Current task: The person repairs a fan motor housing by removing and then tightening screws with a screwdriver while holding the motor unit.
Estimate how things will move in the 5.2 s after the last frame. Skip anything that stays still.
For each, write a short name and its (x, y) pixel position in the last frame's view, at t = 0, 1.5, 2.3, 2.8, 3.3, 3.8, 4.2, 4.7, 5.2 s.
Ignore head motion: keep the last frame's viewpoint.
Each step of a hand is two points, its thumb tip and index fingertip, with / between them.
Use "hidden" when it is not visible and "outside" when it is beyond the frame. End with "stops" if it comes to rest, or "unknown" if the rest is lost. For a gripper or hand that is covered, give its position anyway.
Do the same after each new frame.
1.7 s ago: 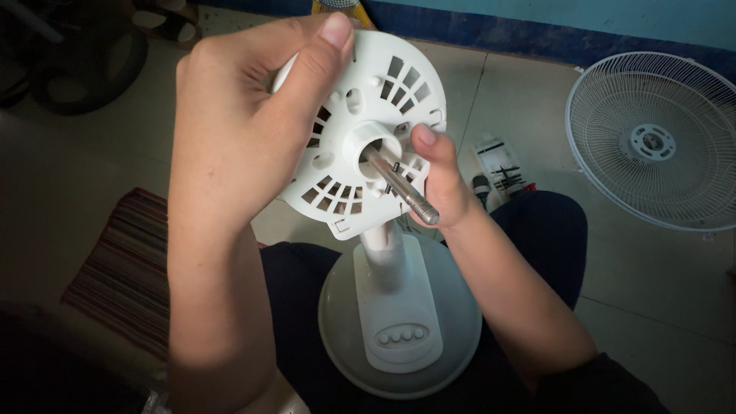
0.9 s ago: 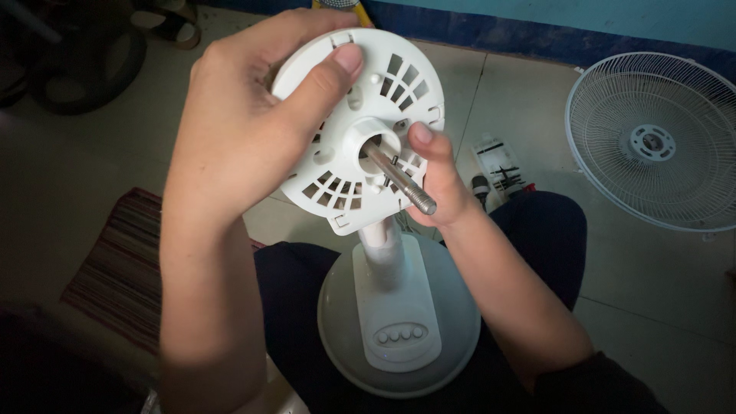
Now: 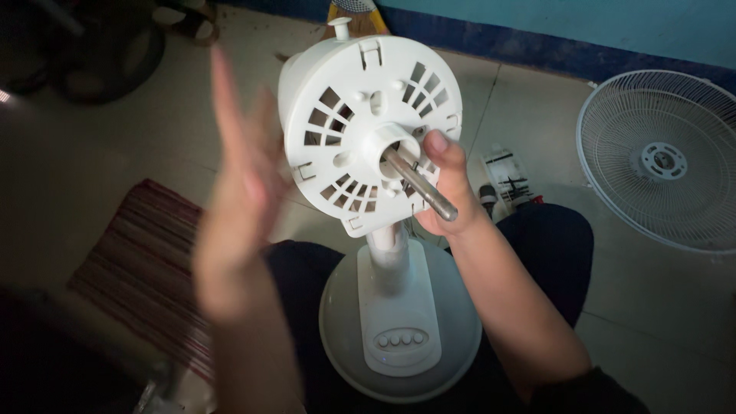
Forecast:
white desk fan body with motor housing: (377, 173) (361, 168) (360, 169) (359, 169) (357, 171) (354, 171) (355, 166) (351, 161) (348, 147)
left hand: (253, 192)/(214, 70) (375, 202)/(371, 180) (376, 197)/(372, 173) (372, 199)/(366, 171) (369, 199)/(363, 173) (363, 204)/(358, 170) (362, 198)/(359, 168) (363, 189)/(351, 159) (360, 170)/(333, 143)
right hand: (436, 134)/(375, 120) (419, 134)/(367, 119) (423, 132)/(370, 123) (431, 137)/(381, 116) (484, 100)/(379, 105) (453, 140)/(391, 117) (435, 149)/(383, 121) (432, 145)/(381, 122) (499, 122)/(426, 99)

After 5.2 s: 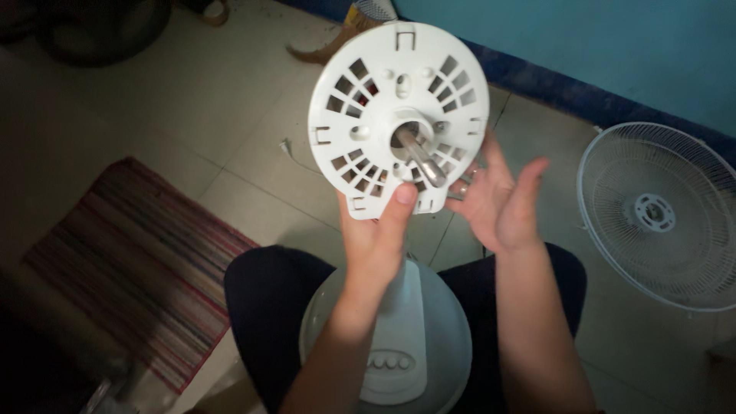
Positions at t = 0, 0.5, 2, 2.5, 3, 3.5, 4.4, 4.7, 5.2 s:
white desk fan body with motor housing: (393, 159) (383, 114) (380, 127) (377, 125) (384, 128) (392, 127) (394, 125) (398, 131) (401, 134)
stubby grey and black screwdriver with logo: (487, 218) (487, 218) (487, 218) (487, 218) (487, 218) (525, 205) (631, 170) (553, 154) (535, 151)
stubby grey and black screwdriver: hidden hidden (515, 221) (537, 169) (510, 221) (502, 233) stops
left hand: (404, 186)/(375, 151) (398, 145)/(369, 110) (391, 150)/(382, 130) (388, 151)/(380, 126) (394, 155)/(383, 129) (398, 153)/(371, 122) (402, 151)/(366, 112) (405, 153)/(361, 110) (410, 157)/(345, 103)
right hand: (554, 161)/(469, 120) (648, 156)/(597, 132) (502, 237)/(519, 227) (493, 233)/(524, 206) (503, 225)/(514, 224) (470, 240)/(464, 218) (619, 187)/(706, 161) (542, 182)/(636, 145) (517, 182)/(586, 136)

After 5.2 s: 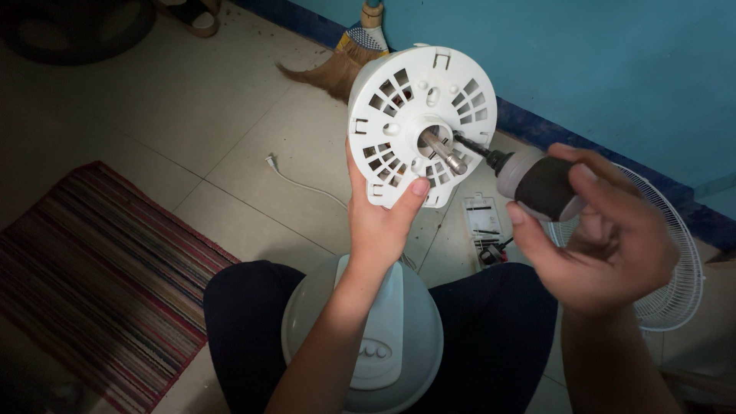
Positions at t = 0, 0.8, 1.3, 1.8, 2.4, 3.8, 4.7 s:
white desk fan body with motor housing: (414, 159) (414, 161) (414, 161) (414, 163) (415, 162) (416, 164) (399, 164)
stubby grey and black screwdriver with logo: (531, 181) (510, 181) (521, 181) (518, 181) (519, 181) (555, 189) (568, 247)
left hand: (423, 179)/(363, 127) (421, 182)/(351, 130) (422, 185)/(351, 133) (422, 184)/(352, 132) (423, 185)/(350, 133) (422, 186)/(352, 136) (416, 191)/(387, 160)
right hand: (518, 205)/(578, 170) (506, 228)/(530, 185) (511, 222)/(549, 190) (522, 228)/(556, 187) (495, 227)/(545, 188) (552, 220)/(596, 206) (554, 257)/(549, 211)

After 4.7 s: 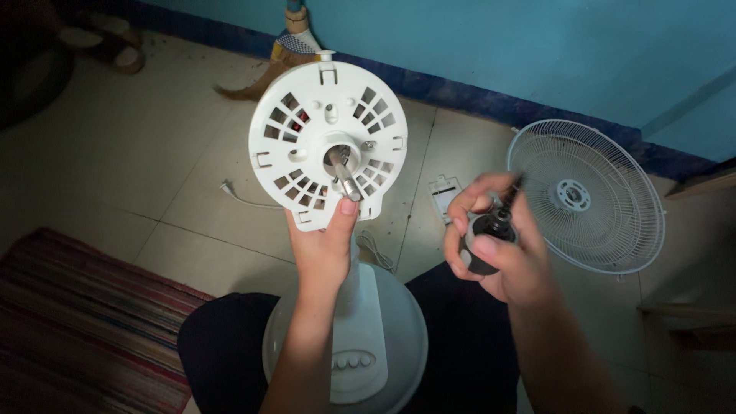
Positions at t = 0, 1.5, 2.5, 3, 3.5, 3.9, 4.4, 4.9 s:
white desk fan body with motor housing: (328, 175) (331, 179) (339, 171) stops
stubby grey and black screwdriver with logo: (492, 230) (520, 246) (462, 182) (437, 192) (439, 187) (428, 167) (427, 174) (427, 181)
left hand: (348, 200)/(317, 172) (353, 204)/(320, 175) (355, 194)/(304, 156) (360, 197)/(281, 149) stops
right hand: (485, 241)/(475, 196) (512, 262)/(494, 230) (439, 199)/(484, 146) (414, 207)/(445, 161) (417, 203)/(446, 156) (426, 203)/(435, 150) (438, 223)/(459, 173) (439, 225)/(449, 183)

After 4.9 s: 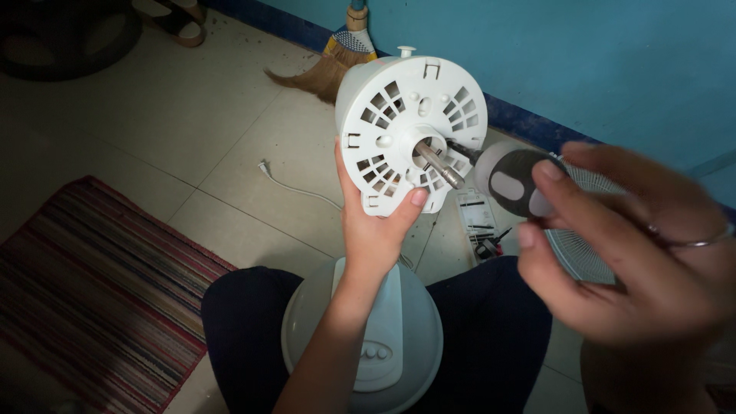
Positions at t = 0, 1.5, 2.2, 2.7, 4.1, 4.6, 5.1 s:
stubby grey and black screwdriver with logo: (514, 178) (518, 190) (509, 198) (519, 190) (532, 188) (520, 196) (524, 188)
right hand: (516, 223)/(541, 182) (529, 229)/(569, 193) (517, 239)/(547, 208) (539, 222)/(543, 216) (516, 229)/(557, 205) (509, 227)/(555, 193) (524, 224)/(550, 185)

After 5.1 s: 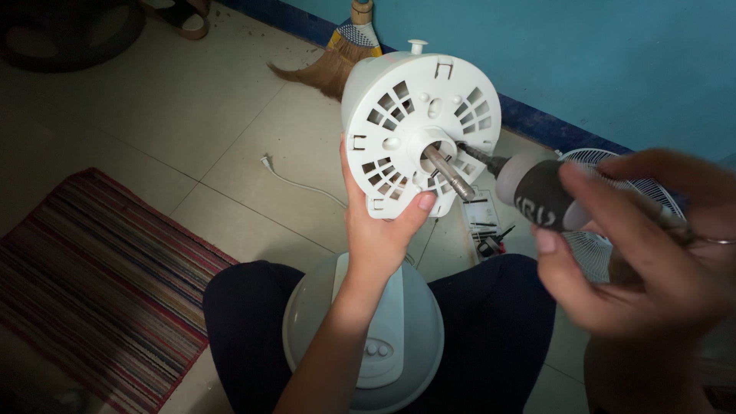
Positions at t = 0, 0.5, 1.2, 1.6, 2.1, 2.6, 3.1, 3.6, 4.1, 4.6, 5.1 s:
stubby grey and black screwdriver with logo: (537, 191) (550, 183) (537, 200) (534, 191) (534, 183) (532, 183) (532, 186) (523, 187) (522, 187) (511, 185) (531, 173)
left hand: (429, 193)/(348, 135) (429, 193)/(348, 134) (428, 193)/(347, 134) (419, 185)/(358, 135) (398, 182)/(370, 145) (411, 184)/(363, 136) (414, 187)/(349, 133) stops
right hand: (536, 228)/(565, 188) (528, 220)/(575, 196) (526, 236)/(587, 210) (526, 233)/(561, 212) (547, 216)/(569, 191) (543, 221)/(564, 186) (537, 233)/(552, 197) (532, 235)/(549, 195) (513, 235)/(537, 212) (514, 234)/(530, 205) (552, 211)/(580, 164)

